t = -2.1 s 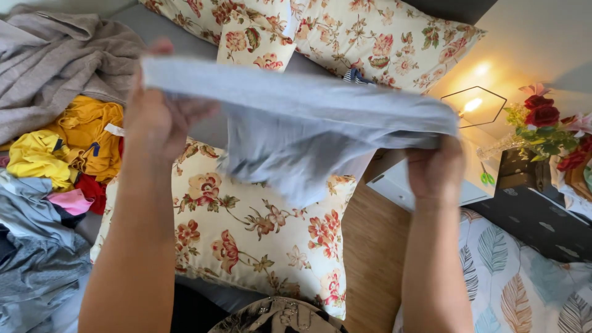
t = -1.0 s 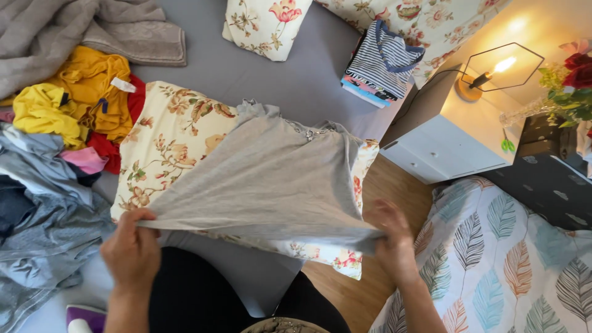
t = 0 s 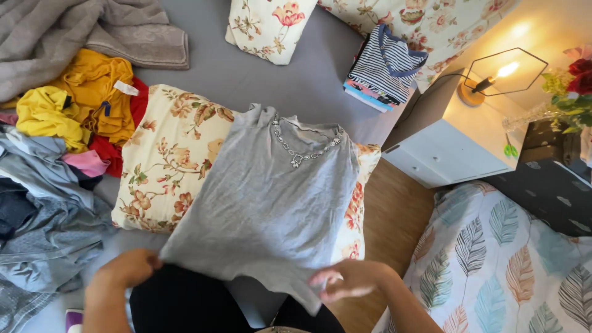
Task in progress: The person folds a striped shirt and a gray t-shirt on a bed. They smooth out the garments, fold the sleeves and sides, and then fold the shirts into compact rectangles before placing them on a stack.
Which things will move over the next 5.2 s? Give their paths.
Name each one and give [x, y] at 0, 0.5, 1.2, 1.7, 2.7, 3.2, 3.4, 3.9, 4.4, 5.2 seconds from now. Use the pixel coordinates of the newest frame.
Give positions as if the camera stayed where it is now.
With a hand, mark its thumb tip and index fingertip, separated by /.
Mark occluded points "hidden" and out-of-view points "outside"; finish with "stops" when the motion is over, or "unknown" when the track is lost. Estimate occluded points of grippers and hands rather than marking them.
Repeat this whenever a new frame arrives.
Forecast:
gray t-shirt with jeweled neckline: [268, 203] [270, 191] [277, 193] [277, 193] [271, 188] [270, 170] [269, 171] [265, 167] [266, 184] [303, 194]
left hand: [148, 263]/[160, 261] [216, 156]/[207, 157] [217, 149]/[208, 160] [225, 140]/[210, 141] [224, 130]/[217, 142] [249, 115]/[253, 114] [243, 116]/[245, 119] [223, 103]/[225, 103] [216, 139]/[206, 153] [220, 214]/[220, 208]
right hand: [323, 289]/[312, 274] [349, 197]/[354, 201] [356, 185]/[341, 192] [351, 182]/[358, 186] [267, 124]/[269, 123] [262, 116]/[262, 109] [258, 112]/[257, 104] [265, 118]/[260, 108] [261, 123]/[271, 123] [401, 123]/[405, 124]

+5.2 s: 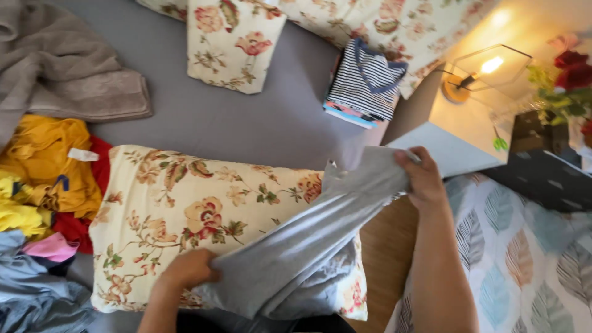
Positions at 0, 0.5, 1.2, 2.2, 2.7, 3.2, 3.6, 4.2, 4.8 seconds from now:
gray t-shirt with jeweled neckline: [301, 245] [291, 261] [305, 261] [275, 192] [263, 211] [263, 218] [264, 222] [266, 220] [264, 235]
left hand: [214, 275]/[213, 264] [227, 251]/[207, 256] [227, 259]/[228, 264] [144, 234]/[149, 229] [154, 269]/[150, 242] [183, 297]/[190, 288] [179, 298]/[165, 293] [175, 298]/[165, 297] [139, 327]/[136, 326]
right hand: [398, 158]/[402, 156] [384, 276]/[389, 260] [431, 269]/[438, 251] [405, 244]/[416, 217] [367, 258]/[367, 241] [363, 254]/[371, 239] [373, 290]/[375, 290] [378, 294]/[372, 304] [391, 317]/[386, 321]

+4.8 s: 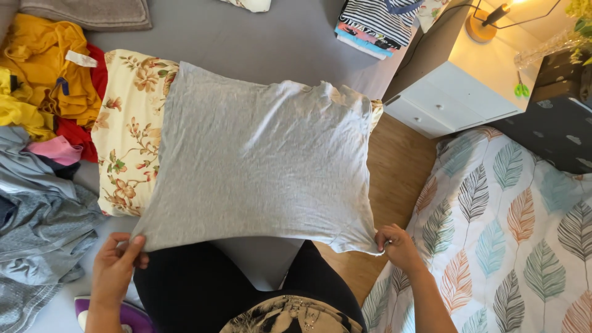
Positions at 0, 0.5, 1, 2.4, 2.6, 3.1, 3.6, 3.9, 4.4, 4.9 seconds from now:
gray t-shirt with jeweled neckline: [264, 162] [263, 155] [265, 152] [266, 160] [270, 162] [267, 152] [261, 166] [258, 154] [256, 156] [261, 149]
left hand: [140, 239]/[138, 238] [192, 211]/[172, 211] [162, 174]/[151, 177] [168, 109]/[162, 123] [181, 85]/[166, 95] [154, 75]/[158, 67] [226, 118]/[218, 99] [160, 174]/[139, 162] [198, 226]/[167, 197] [190, 220]/[182, 190]
right hand: [386, 248]/[381, 249] [368, 187]/[364, 181] [366, 153]/[363, 158] [363, 118]/[364, 131] [357, 107]/[367, 120] [375, 99]/[373, 106] [358, 88]/[362, 90] [347, 130]/[354, 114] [337, 238]/[342, 210] [365, 227]/[360, 213]

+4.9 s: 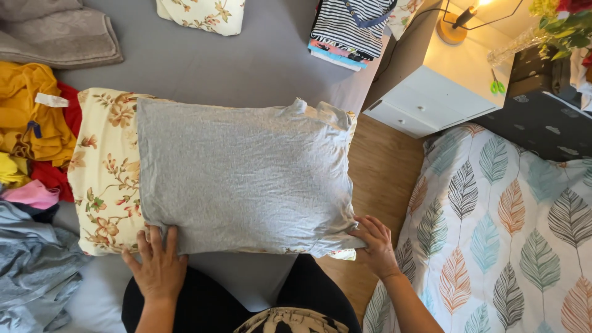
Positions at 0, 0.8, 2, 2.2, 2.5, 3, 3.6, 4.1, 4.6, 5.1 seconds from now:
gray t-shirt with jeweled neckline: [245, 178] [249, 165] [241, 165] [237, 167] [240, 172] [243, 182] [252, 180] [249, 173] [242, 181] [244, 187]
left hand: [180, 256]/[169, 229] [141, 198]/[141, 197] [167, 197]/[164, 194] [161, 194]/[158, 183] [205, 207]/[193, 184] [186, 179]/[174, 172] [186, 134]/[192, 129] [161, 134]/[157, 127] [124, 177]/[133, 165] [147, 194]/[136, 178]
right hand: [357, 245]/[350, 232] [362, 173]/[358, 170] [308, 181]/[312, 171] [311, 173]/[316, 161] [336, 179]/[351, 176] [352, 174]/[356, 176] [313, 127]/[326, 117] [325, 112]/[332, 110] [344, 165]/[342, 155] [328, 187]/[327, 165]

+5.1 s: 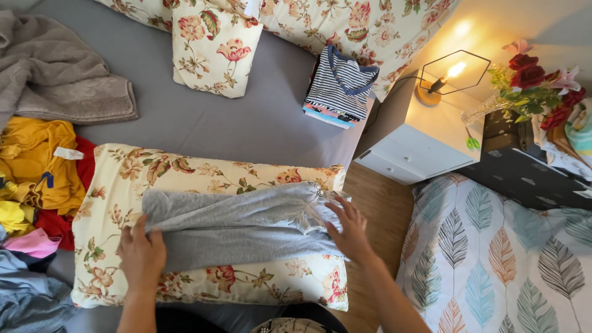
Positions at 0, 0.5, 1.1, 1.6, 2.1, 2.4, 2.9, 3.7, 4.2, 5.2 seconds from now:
gray t-shirt with jeweled neckline: [245, 227] [248, 222] [241, 226] [245, 225] [278, 220] [281, 221] [285, 218] [284, 214] [198, 221] [256, 195]
left hand: [154, 233]/[144, 218] [208, 202]/[204, 194] [206, 218]/[189, 201] [161, 227]/[147, 224] [244, 235]/[243, 219] [224, 205]/[213, 195] [240, 192]/[230, 183] [236, 223]/[224, 225] [140, 218]/[127, 214] [236, 235]/[235, 212]
right hand: [323, 227]/[322, 206] [345, 198]/[353, 204] [334, 192]/[347, 186] [267, 230]/[266, 213] [268, 221]/[266, 214] [276, 223]/[281, 212] [276, 223]/[285, 210] [278, 229]/[278, 215] [253, 221]/[233, 215] [306, 194]/[286, 192]

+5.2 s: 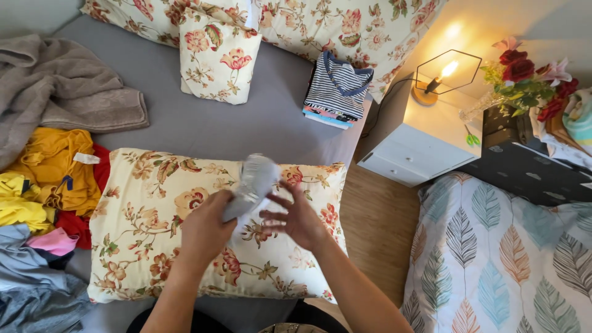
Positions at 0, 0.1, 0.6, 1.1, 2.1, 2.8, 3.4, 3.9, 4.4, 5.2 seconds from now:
gray t-shirt with jeweled neckline: [252, 185] [258, 179] [260, 220] [261, 218] [255, 222] [260, 222] [256, 220] [262, 223] [262, 222] [253, 224]
left hand: [234, 222]/[232, 201] [239, 212]/[251, 199] [226, 258]/[224, 247] [241, 235]/[237, 233] [229, 221]/[228, 221] [226, 211]/[220, 215] [243, 223]/[237, 217] [277, 201]/[271, 185] [266, 182]/[270, 191] [209, 207]/[201, 210]
right hand: [297, 181]/[280, 183] [312, 172]/[288, 175] [312, 236]/[311, 234] [290, 217]/[295, 219] [291, 215]/[290, 214] [283, 217]/[292, 210] [283, 222]/[290, 206] [283, 223]/[288, 208] [295, 223]/[291, 218] [291, 218]/[293, 216]

